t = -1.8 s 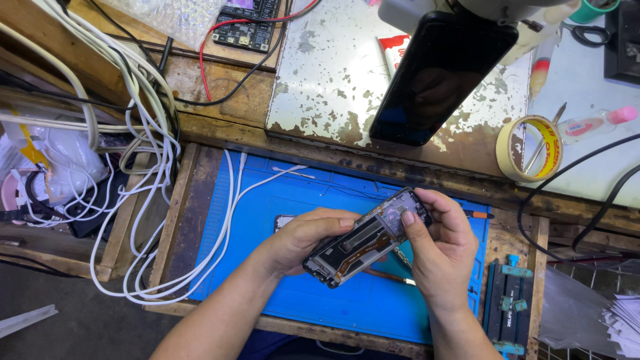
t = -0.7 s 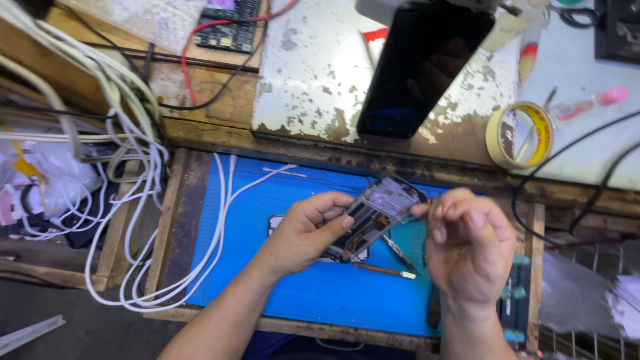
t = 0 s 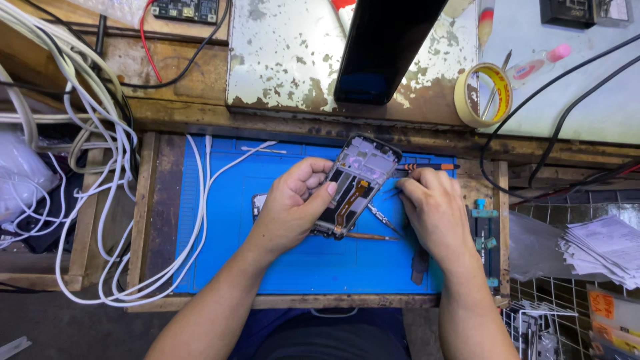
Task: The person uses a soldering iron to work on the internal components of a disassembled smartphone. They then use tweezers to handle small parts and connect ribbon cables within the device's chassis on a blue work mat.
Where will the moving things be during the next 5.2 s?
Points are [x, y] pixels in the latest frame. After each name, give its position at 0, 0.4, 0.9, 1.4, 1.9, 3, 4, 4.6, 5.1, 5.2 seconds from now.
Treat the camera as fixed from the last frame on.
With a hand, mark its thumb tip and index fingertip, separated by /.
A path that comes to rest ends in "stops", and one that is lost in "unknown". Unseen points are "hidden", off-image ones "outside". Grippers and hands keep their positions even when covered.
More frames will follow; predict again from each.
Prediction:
disassembled smartphone chassis with orange ribbon cable: [354, 186] [351, 188] [352, 189] [351, 193] [351, 193] [351, 200] stops
black-handled tweezers: [398, 190] [421, 188] [426, 207] [400, 183] [399, 180] [395, 182] [396, 187] stops
left hand: [335, 188]/[342, 174] [332, 190]/[338, 170] [333, 191]/[338, 170] [336, 193]/[344, 173] [338, 193]/[348, 173] [341, 199]/[353, 176] stops
right hand: [401, 200]/[399, 186] [415, 191]/[419, 183] [410, 209]/[414, 187] [383, 196]/[370, 174] [382, 191]/[369, 170] [386, 195]/[369, 175] stops

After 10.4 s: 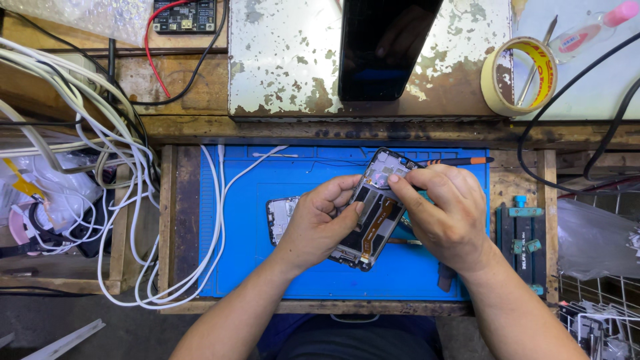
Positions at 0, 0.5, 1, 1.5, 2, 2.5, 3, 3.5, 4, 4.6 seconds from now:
disassembled smartphone chassis with orange ribbon cable: [376, 208] [377, 209] [376, 205] [375, 210] [376, 212] [375, 214] [376, 216] [379, 221] [374, 209] [376, 198]
right hand: [406, 193]/[392, 177] [409, 200]/[397, 177] [410, 198]/[398, 179] [409, 204]/[394, 185] [407, 208]/[392, 185] [405, 203]/[390, 184] [402, 200]/[391, 183] [409, 194]/[396, 179] [404, 199]/[393, 186] [407, 185]/[420, 144]

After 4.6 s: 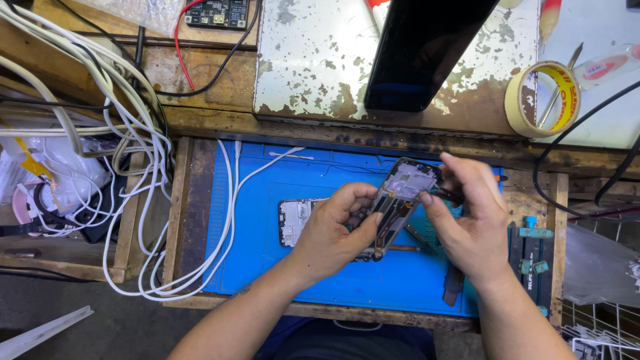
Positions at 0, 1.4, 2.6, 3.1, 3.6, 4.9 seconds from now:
disassembled smartphone chassis with orange ribbon cable: [393, 207] [381, 200] stops
black-handled tweezers: [447, 196] [408, 224] [413, 228] stops
left hand: [381, 218]/[383, 198] [390, 241]/[386, 169] [393, 247]/[385, 171] [396, 245]/[383, 170] [397, 243]/[382, 169] [397, 244]/[378, 172]
right hand: [424, 197]/[441, 158] [407, 231]/[392, 212] [406, 234]/[392, 215] [406, 231]/[392, 213] stops

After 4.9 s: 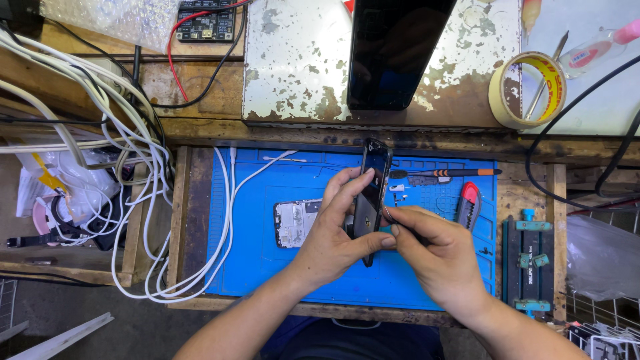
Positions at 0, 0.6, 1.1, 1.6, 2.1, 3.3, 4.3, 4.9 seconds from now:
disassembled smartphone chassis with orange ribbon cable: [371, 202] [370, 200] [359, 205] [348, 197] [351, 198] [350, 198] [345, 195] [351, 196]
black-handled tweezers: [406, 229] [406, 229] [401, 235] [397, 240] stops
left hand: [391, 244]/[371, 174] [393, 244]/[359, 167] [367, 208]/[347, 158] [360, 202]/[326, 157] [361, 206]/[331, 158] [361, 208]/[329, 158] [359, 204]/[325, 159] [361, 203]/[333, 158]
right hand: [396, 233]/[386, 214] [396, 232]/[390, 212] [390, 241]/[377, 220] [380, 237]/[369, 212] [382, 235]/[373, 213] [383, 242]/[371, 219] [379, 234]/[372, 209] [381, 233]/[374, 210]

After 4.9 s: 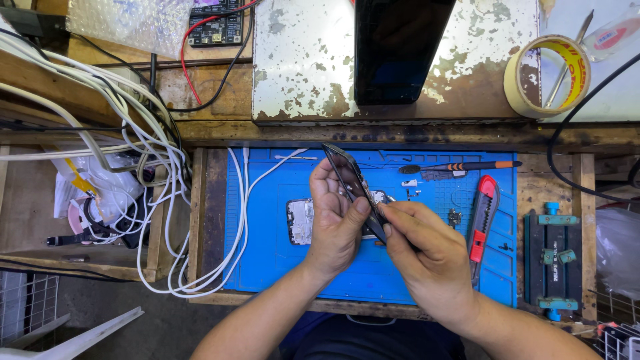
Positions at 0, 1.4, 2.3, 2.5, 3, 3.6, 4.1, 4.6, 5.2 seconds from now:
disassembled smartphone chassis with orange ribbon cable: [357, 193] [362, 198] stops
black-handled tweezers: [403, 235] [405, 233] [407, 232] [407, 232] [414, 230] [410, 224] [412, 224] [420, 223] [428, 224]
left hand: [366, 199]/[338, 156] [368, 202]/[345, 155] [369, 202]/[357, 158] [369, 201]/[359, 159] [368, 201]/[359, 157] [369, 199]/[364, 173] [373, 201]/[364, 172] [371, 200]/[356, 172] [367, 198]/[351, 177]
right hand: [387, 230]/[379, 206] [388, 228]/[381, 207] [392, 225]/[386, 206] [393, 226]/[387, 206] [398, 227]/[395, 201] [391, 222]/[394, 210] [393, 220]/[397, 215] [401, 221]/[403, 222] [409, 223]/[413, 223]

